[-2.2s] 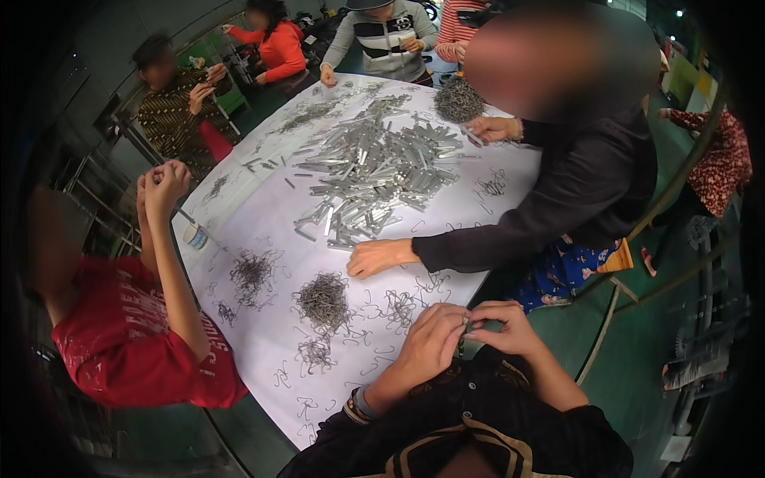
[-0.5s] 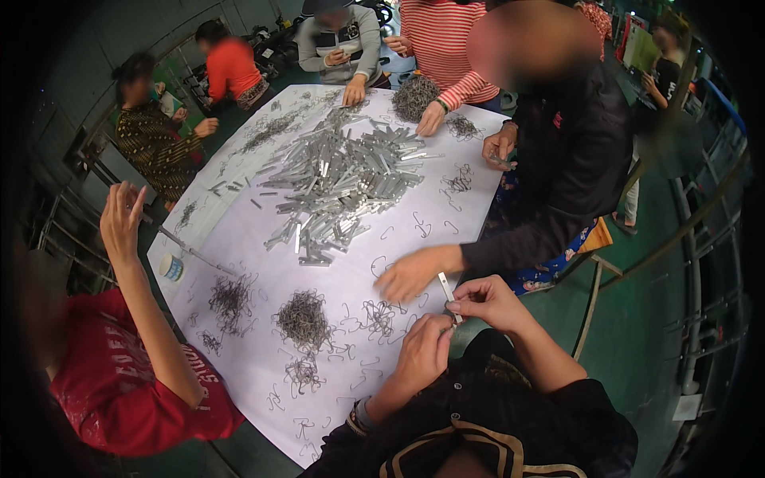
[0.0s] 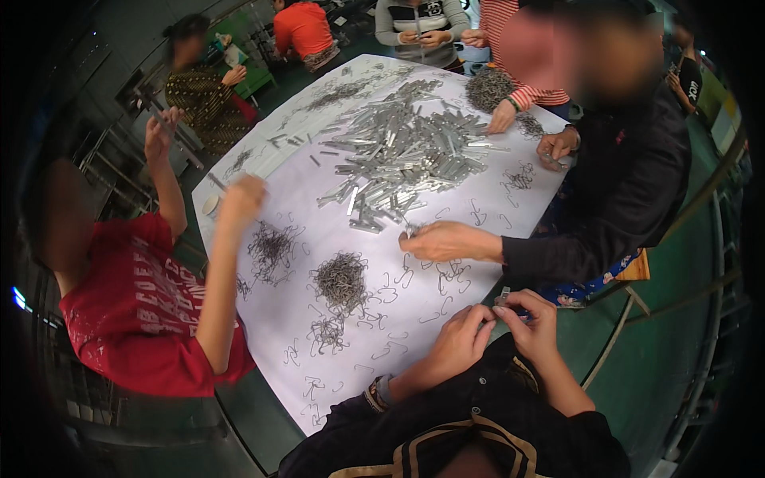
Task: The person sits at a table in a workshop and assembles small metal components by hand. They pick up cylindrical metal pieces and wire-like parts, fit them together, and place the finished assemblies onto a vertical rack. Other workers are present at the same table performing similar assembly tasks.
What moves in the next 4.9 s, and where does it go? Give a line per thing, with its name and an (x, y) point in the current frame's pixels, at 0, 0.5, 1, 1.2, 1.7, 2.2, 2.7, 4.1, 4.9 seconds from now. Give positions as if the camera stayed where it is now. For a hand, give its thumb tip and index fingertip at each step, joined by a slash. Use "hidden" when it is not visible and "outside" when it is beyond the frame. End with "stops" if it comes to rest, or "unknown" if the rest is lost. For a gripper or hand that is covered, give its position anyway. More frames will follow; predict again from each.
tangled clump of wire hooks: (341, 281) (341, 269) (349, 250) (350, 261) (333, 272) (337, 281) stops
left hand: (490, 325)/(488, 317) (349, 282)/(342, 266) (340, 250)/(328, 250) (333, 256)/(324, 257) (367, 279)/(362, 276) (374, 240)/(371, 242) (405, 256)/(405, 254) (492, 308)/(496, 305) (481, 339)/(484, 331)
right hand: (498, 309)/(503, 302) (508, 310)/(514, 303) (506, 313)/(511, 306) (506, 313)/(512, 307) (503, 314)/(506, 306) (498, 317)/(502, 309) (497, 317)/(501, 300) (508, 303)/(508, 290) (418, 212)/(410, 200)

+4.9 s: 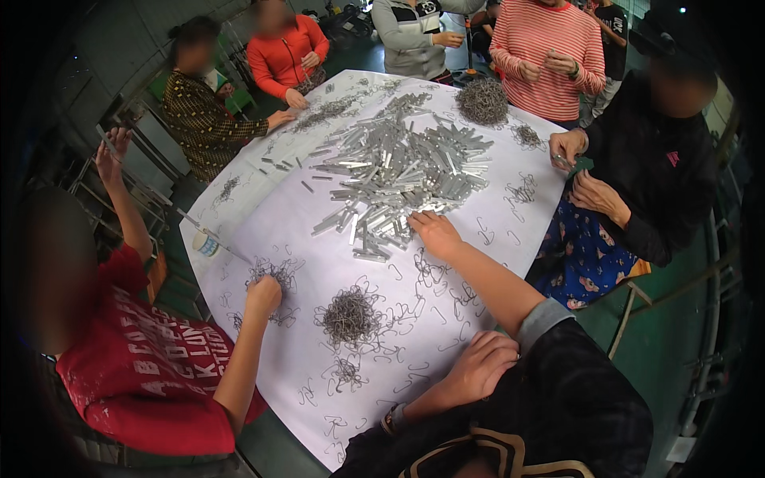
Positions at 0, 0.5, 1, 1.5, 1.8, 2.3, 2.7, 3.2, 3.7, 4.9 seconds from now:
chain of linked metal strips: (522, 345) (520, 354) (520, 344) (519, 333) (516, 326) (524, 330) (530, 336) (535, 329) (530, 338) (527, 345)
flat silver metal strip: hidden hidden (484, 281) (515, 304) (519, 305) (533, 313) hidden hidden hidden hidden
left hand: (509, 363)/(513, 356) (511, 358)/(516, 353) (513, 352)/(516, 349) (510, 339)/(512, 335) (510, 336)/(510, 333) (512, 338)/(513, 331) (400, 291)/(400, 287) (394, 272)/(393, 271) (405, 282)/(406, 281) (527, 338)/(532, 333)
right hand: (424, 234)/(414, 222) (460, 259)/(459, 257) (489, 291)/(488, 287) (518, 321)/(515, 312) (520, 320)/(521, 309) (531, 327)/(536, 316) (547, 326)/(551, 318) (543, 327)/(547, 319) (533, 330)/(538, 320) (526, 348)/(526, 336)

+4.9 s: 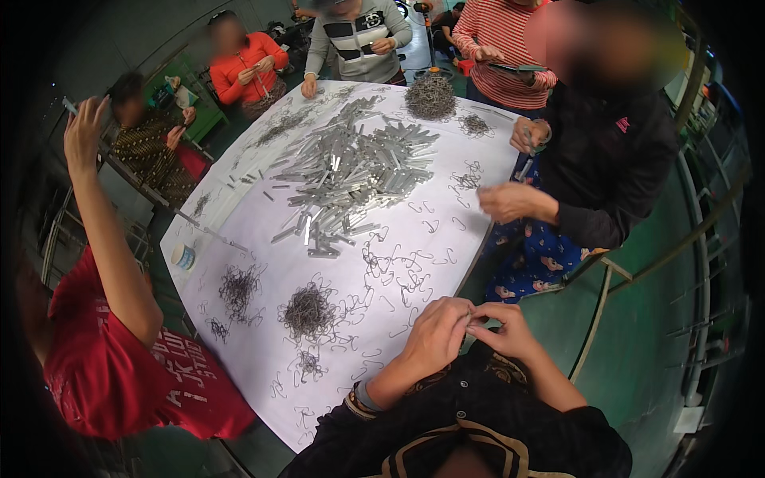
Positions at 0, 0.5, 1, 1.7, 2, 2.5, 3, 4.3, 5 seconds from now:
chain of linked metal strips: (467, 325) (461, 327) (450, 339) (446, 339) (452, 336) (470, 331) (469, 332) (480, 324) (470, 329)
flat silver metal strip: hidden hidden hidden hidden (394, 254) (481, 304) (486, 297) (493, 307) (495, 311)
left hand: (463, 317)/(465, 311) (454, 335)/(460, 328) (442, 347)/(444, 339) (442, 346)/(444, 340) (448, 343)/(450, 337) (459, 340)/(462, 336) (459, 340)/(462, 336) (471, 335)/(471, 331) (363, 269)/(363, 266)
right hand: (470, 329)/(469, 316) (411, 274)/(410, 262) (368, 231)/(366, 224) (370, 237)/(370, 233) (403, 269)/(401, 269) (481, 321)/(480, 310) (477, 316)/(484, 305) (483, 321)/(489, 316) (487, 321)/(493, 314)

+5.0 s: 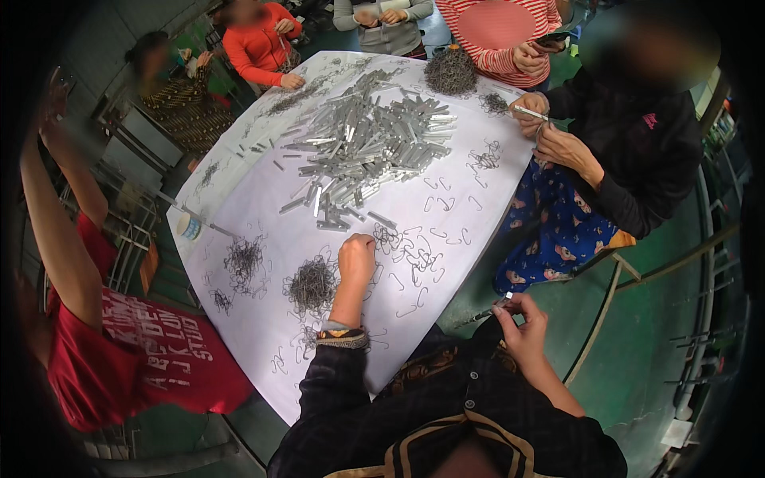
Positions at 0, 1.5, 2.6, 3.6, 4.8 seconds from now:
chain of linked metal strips: (480, 315) (484, 309) (475, 311) (478, 306) (486, 261)
flat silver metal strip: (507, 299) (499, 294) (490, 293) hidden hidden
small wire hook: hidden (380, 262) (486, 276) (492, 289) (506, 255)
left hand: (374, 244)/(373, 241) (380, 258)/(380, 257) (483, 288)/(484, 287) (487, 286)/(487, 281) (505, 255)/(507, 252)
right hand: (498, 309)/(505, 301) (493, 307)/(500, 300) (490, 307)/(495, 300) (490, 313)/(497, 305) (499, 271)/(504, 258)

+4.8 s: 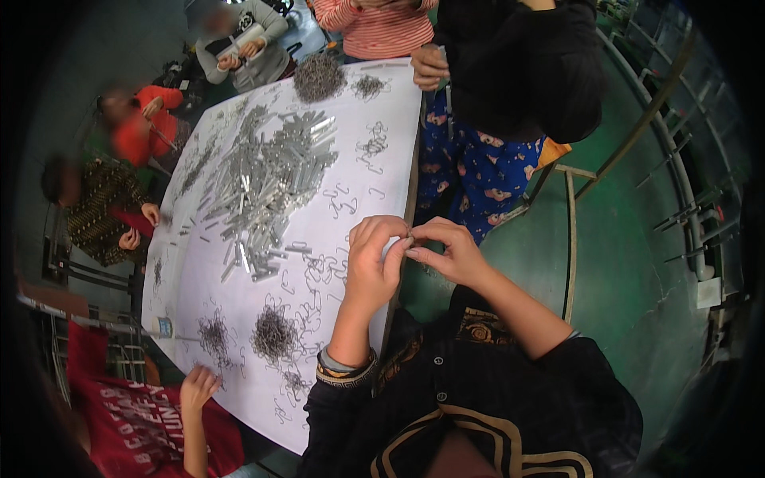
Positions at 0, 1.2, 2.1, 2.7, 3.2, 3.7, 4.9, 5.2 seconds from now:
chain of linked metal strips: (410, 243) (666, 145) (733, 248) (746, 228) (687, 276) stops
left hand: (404, 238)/(403, 234) (410, 272)/(407, 265) (408, 275)/(406, 268) (404, 275)/(403, 268) (398, 280)/(397, 273) (412, 288)/(413, 281) (422, 369)/(436, 363) (393, 371)/(401, 371)

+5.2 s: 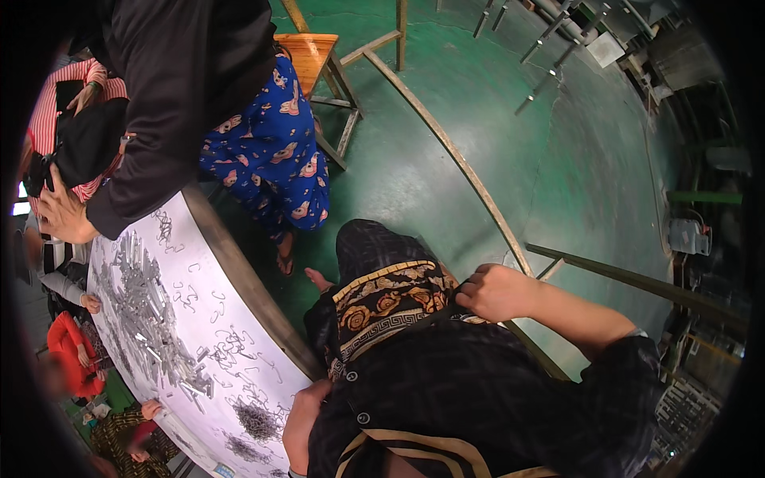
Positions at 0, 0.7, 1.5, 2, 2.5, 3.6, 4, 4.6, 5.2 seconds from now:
flat silver metal strip: (202, 358) (202, 358) (202, 358) (202, 358) (202, 358) (202, 358) (202, 358) (204, 356) (192, 337)
left hand: (326, 397)/(333, 391) (315, 400)/(320, 395) (307, 407)/(311, 404) (289, 424)/(291, 422) (330, 415)/(330, 411) (268, 371)/(266, 368) (242, 341)/(242, 339) (264, 369)/(262, 372) (218, 347)/(212, 348)
right hand: (473, 307)/(475, 299) (451, 233)/(453, 249) (468, 260)/(453, 271) (450, 256)/(437, 266) (470, 274)/(470, 279) (328, 289)/(341, 280) (266, 283)/(272, 274) (218, 341)/(211, 338) (207, 321)/(211, 320)

